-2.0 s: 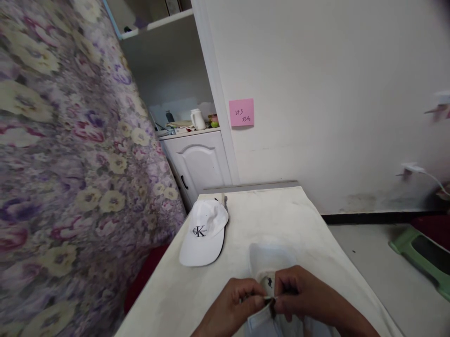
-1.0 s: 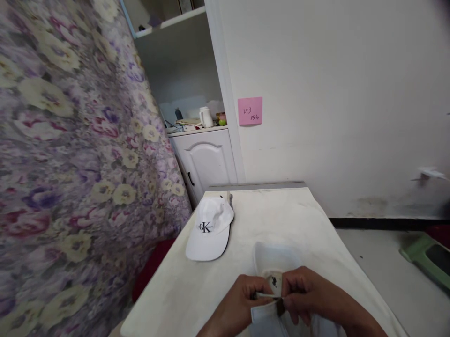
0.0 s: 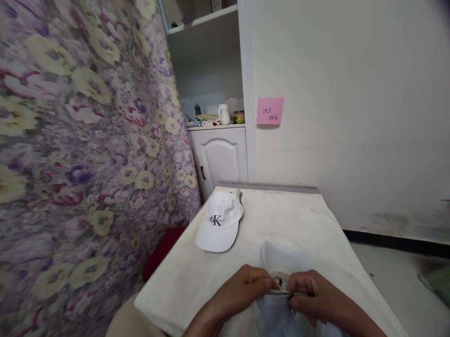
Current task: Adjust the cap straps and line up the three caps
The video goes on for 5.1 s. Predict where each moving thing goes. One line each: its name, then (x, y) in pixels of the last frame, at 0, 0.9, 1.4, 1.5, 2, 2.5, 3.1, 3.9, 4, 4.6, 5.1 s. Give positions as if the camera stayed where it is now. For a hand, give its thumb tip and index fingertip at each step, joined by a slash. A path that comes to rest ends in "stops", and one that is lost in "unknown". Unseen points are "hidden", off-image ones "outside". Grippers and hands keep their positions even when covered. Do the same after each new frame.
left hand: (275, 286)/(283, 300) (290, 296)/(280, 303) (288, 298)/(279, 302) (288, 295)/(279, 302) (265, 262)/(279, 299) (283, 308)/(277, 304) (283, 312)/(282, 299) (283, 292)/(283, 301) (284, 292)/(282, 302) (284, 280)/(278, 288) (278, 298)/(274, 288)
right hand: (291, 308)/(292, 307) (296, 308)/(297, 310) (293, 308)/(294, 307) (290, 307)/(293, 305) (287, 300)/(291, 301) (282, 298)/(290, 299) (294, 293)/(298, 299) (320, 324)/(317, 319) (321, 324)/(321, 322) (296, 307)/(293, 292) (296, 304)/(295, 291)

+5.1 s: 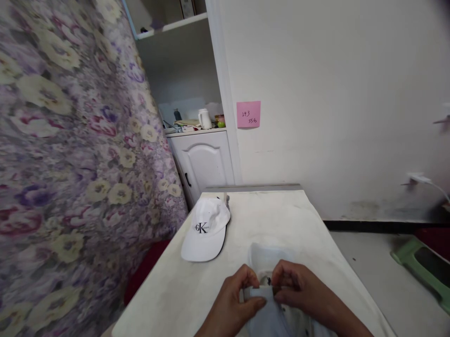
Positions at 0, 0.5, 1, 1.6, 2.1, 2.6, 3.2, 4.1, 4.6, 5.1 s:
light blue baseball cap: (274, 298) (281, 298) (278, 303) (277, 304) (278, 307) (280, 309) (280, 310) (283, 314) (281, 308) (278, 305)
left hand: (263, 302)/(258, 292) (266, 311)/(267, 281) (271, 312)/(271, 292) (272, 301)/(273, 293) (271, 302)/(271, 293) (269, 303)/(272, 290) (268, 304)/(273, 294) (271, 313)/(276, 299) (267, 308)/(271, 298) (264, 308)/(266, 297)
right hand: (281, 305)/(278, 291) (281, 296)/(281, 285) (280, 304)/(284, 293) (278, 293)/(284, 291) (281, 289)/(278, 290) (285, 289)/(286, 292) (288, 293)/(288, 295) (289, 298)/(285, 300) (277, 297)/(280, 295) (281, 303)/(278, 293)

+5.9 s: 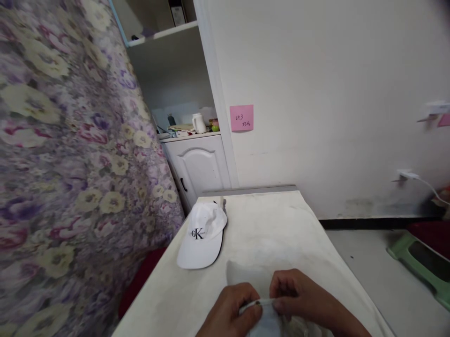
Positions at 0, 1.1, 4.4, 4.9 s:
light blue baseball cap: (267, 305) (270, 291) (268, 261) (268, 265)
left hand: (259, 306)/(259, 316) (250, 271)/(257, 276) (249, 257)/(251, 266) unknown

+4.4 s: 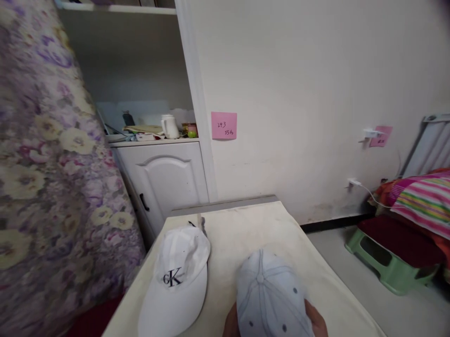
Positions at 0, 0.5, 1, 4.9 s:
light blue baseball cap: (271, 298) (271, 304) (271, 306) (279, 218)

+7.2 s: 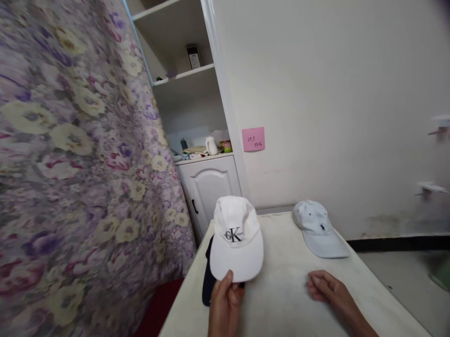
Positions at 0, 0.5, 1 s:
white CK baseball cap: (236, 239) (291, 267) (290, 276)
right hand: (311, 279)/(309, 279) (313, 281)/(297, 268) (315, 288)/(299, 276)

